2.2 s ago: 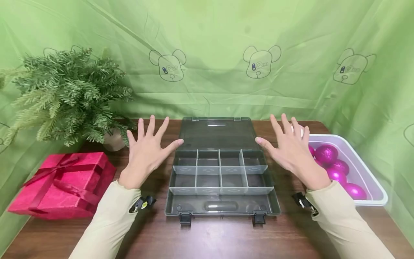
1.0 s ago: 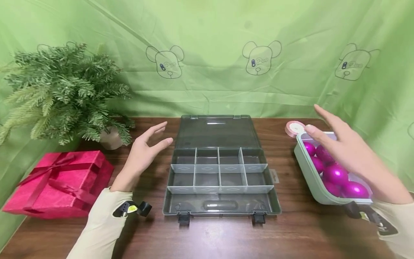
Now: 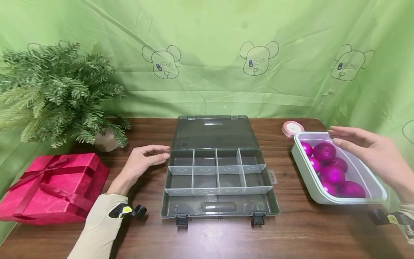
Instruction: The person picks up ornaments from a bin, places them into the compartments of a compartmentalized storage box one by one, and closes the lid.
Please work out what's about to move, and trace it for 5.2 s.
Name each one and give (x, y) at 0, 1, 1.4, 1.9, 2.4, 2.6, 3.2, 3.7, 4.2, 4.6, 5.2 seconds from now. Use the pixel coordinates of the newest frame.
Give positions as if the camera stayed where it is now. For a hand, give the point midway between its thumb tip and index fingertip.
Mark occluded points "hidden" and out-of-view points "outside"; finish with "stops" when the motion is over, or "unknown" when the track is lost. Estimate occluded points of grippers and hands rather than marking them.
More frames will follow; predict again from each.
glittery magenta ball ornament: (325, 152) (323, 152) (325, 148) (326, 131) (298, 119) (281, 119) (233, 130) (206, 141) (193, 144) (184, 146) (183, 155)
right hand: (337, 136) (328, 150) (335, 146) (335, 130) (308, 118) (291, 117) (236, 127) (207, 138) (193, 141) (182, 144) (179, 155)

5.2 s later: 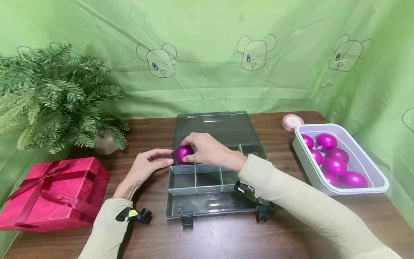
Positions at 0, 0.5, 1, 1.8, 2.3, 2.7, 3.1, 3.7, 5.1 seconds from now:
right hand: (180, 154) (181, 157) (191, 152) (257, 129) (301, 126) (325, 129) (332, 139) (328, 145) (339, 151)

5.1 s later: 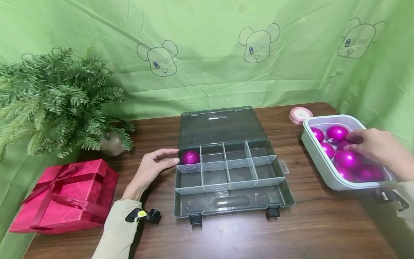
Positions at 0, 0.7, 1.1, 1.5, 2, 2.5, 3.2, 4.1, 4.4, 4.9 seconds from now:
glittery magenta ball ornament: (347, 147) (351, 145) (357, 141) (356, 130) (343, 119) (308, 114) (250, 125) (216, 145) (214, 148) (213, 152)
right hand: (351, 143) (354, 141) (364, 134) (357, 126) (349, 114) (314, 109) (251, 119) (216, 141) (213, 146) (211, 151)

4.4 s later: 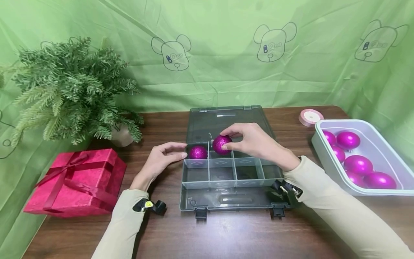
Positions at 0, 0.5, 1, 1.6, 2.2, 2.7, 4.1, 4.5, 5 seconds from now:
smooth magenta ball ornament: (358, 165) (358, 165) (358, 165) (358, 165) (358, 165) (358, 165) (358, 164) (364, 153) (364, 135)
right hand: (222, 142) (219, 147) (221, 147) (258, 129) (312, 126) (341, 134) (362, 160) (368, 151) (369, 132)

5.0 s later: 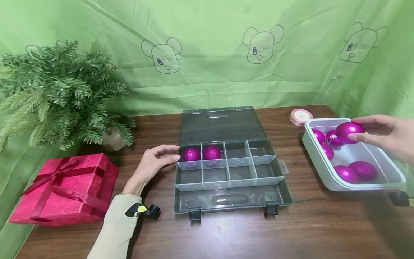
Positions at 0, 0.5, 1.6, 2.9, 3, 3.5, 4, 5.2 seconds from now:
smooth magenta ball ornament: (350, 132) (329, 127) (269, 132) (238, 146) (239, 147) (236, 152) stops
right hand: (355, 130) (336, 124) (272, 130) (239, 143) (238, 145) (238, 146) (262, 131) (341, 128)

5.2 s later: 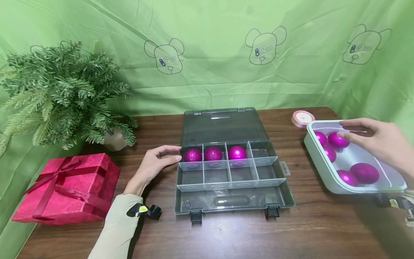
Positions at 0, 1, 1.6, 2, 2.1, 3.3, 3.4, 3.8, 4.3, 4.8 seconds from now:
smooth magenta ball ornament: (338, 140) (339, 141) (340, 142) (346, 135) (344, 132) (278, 134) (275, 134) (267, 140) (263, 146) (260, 150)
right hand: (343, 130) (342, 138) (345, 139) (351, 133) (349, 131) (281, 133) (277, 133) (268, 138) (265, 143) (264, 146)

